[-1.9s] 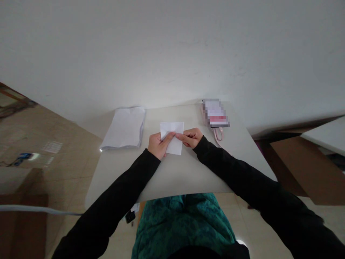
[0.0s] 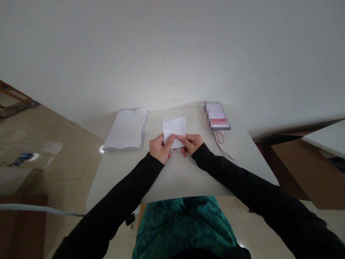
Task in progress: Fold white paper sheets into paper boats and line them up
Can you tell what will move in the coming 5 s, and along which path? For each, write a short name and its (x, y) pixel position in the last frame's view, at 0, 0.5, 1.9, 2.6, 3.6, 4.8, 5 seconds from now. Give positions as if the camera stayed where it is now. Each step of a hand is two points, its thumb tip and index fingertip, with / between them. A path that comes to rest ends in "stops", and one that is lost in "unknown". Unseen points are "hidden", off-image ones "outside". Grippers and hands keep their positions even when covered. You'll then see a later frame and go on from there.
folded white paper: (174, 132) (170, 130) (174, 150) (179, 140) (179, 166) (174, 173) (172, 173)
left hand: (175, 135)/(174, 142) (173, 135)/(173, 140) (179, 142)/(177, 141) (170, 132)/(170, 130) (168, 178)/(172, 171) (168, 178)/(168, 173) (162, 181)/(167, 174)
right hand: (177, 135)/(177, 147) (181, 134)/(179, 139) (180, 141)/(177, 142) (186, 130)/(184, 132) (178, 153)/(177, 151) (184, 176)/(179, 168) (193, 189)/(175, 177)

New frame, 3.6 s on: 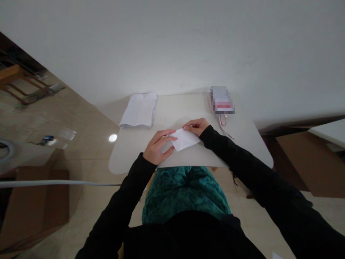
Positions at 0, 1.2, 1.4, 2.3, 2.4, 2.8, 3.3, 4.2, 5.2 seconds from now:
folded white paper: (183, 139) (179, 143) (177, 144) (166, 136) (166, 136) (165, 134) (165, 134) (167, 137) (167, 137)
left hand: (174, 147)/(177, 140) (173, 148)/(174, 143) (168, 150)/(173, 144) (168, 153)/(167, 147) (167, 152)/(167, 148) (167, 147)/(166, 146) (165, 150)/(167, 147) (168, 158)/(170, 153) (163, 150)/(172, 146)
right hand: (183, 128)/(182, 129) (187, 144)/(183, 138) (194, 159)/(179, 148) (178, 147)/(176, 146) (178, 147)/(177, 145) (176, 138)/(179, 140) (175, 135)/(182, 141) stops

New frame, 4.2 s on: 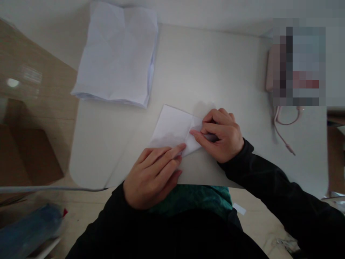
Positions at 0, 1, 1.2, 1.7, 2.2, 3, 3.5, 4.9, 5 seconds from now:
folded white paper: (176, 132) (177, 132) (177, 132) (178, 131) (179, 133) (180, 134) (180, 135) (184, 137) (184, 136)
left hand: (176, 171)/(181, 164) (168, 161)/(187, 156) (168, 158)/(187, 153) (171, 160)/(186, 154) (180, 162)/(191, 157) (185, 160)/(194, 152) (192, 160)/(194, 152) stops
right hand: (193, 131)/(205, 141) (193, 131)/(206, 141) (193, 131)/(206, 141) (194, 131)/(205, 141) (195, 131)/(206, 140) (195, 131)/(205, 139) (193, 131)/(203, 137) (199, 131)/(202, 133) (199, 131)/(202, 132)

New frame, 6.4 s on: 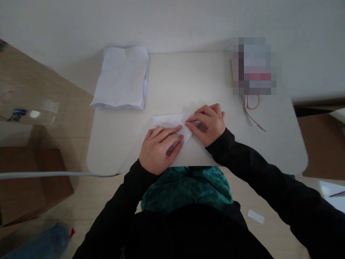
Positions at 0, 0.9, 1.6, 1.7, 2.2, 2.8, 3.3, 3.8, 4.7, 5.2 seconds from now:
folded white paper: (172, 128) (175, 127) (174, 127) (175, 127) (174, 127) (174, 127) (174, 126) (178, 126) (179, 125) (181, 125)
right hand: (187, 123)/(188, 124) (190, 123)/(190, 122) (190, 123)/(190, 123) (190, 123)/(190, 123) (190, 123)/(190, 124) (190, 122)/(190, 123) (189, 122)/(190, 122) (190, 137)/(189, 136) (203, 131)/(200, 126) (199, 139)/(195, 135)

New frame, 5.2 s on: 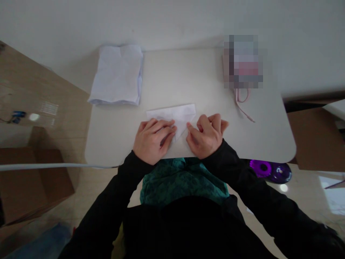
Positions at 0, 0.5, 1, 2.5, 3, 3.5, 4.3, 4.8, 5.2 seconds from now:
folded white paper: (174, 119) (173, 120) (172, 121) (163, 133) (166, 130) stops
left hand: (174, 135)/(176, 131) (167, 137)/(176, 131) (165, 137)/(176, 132) (157, 153)/(165, 149) (169, 140)/(164, 141) (168, 139)/(160, 140) (170, 145)/(167, 146) (171, 141)/(163, 143) (171, 141)/(162, 141)
right hand: (191, 131)/(188, 128) (177, 149)/(176, 151) (196, 125)/(191, 123) (182, 136)/(175, 138) (181, 141)/(175, 142) (185, 151)/(176, 149) (186, 149)/(177, 148) (185, 153)/(177, 151) (183, 153)/(176, 151)

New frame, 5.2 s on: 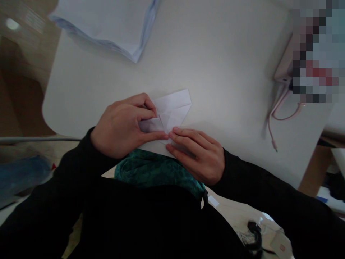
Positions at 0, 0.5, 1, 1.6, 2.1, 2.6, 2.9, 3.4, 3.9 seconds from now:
left hand: (166, 134)/(154, 128) (168, 131)/(153, 125) (167, 131)/(155, 123) (163, 124)/(152, 120) (162, 118)/(152, 117) (160, 116)/(150, 114) (160, 115)/(150, 113) (162, 114)/(149, 113) (160, 113)/(149, 110)
right hand: (175, 155)/(167, 150) (176, 157)/(166, 149) (178, 156)/(167, 149) (176, 155)/(164, 145) (176, 155)/(164, 145) (176, 155)/(164, 145) (176, 157)/(164, 145) (175, 158)/(161, 146) (172, 143)/(160, 144)

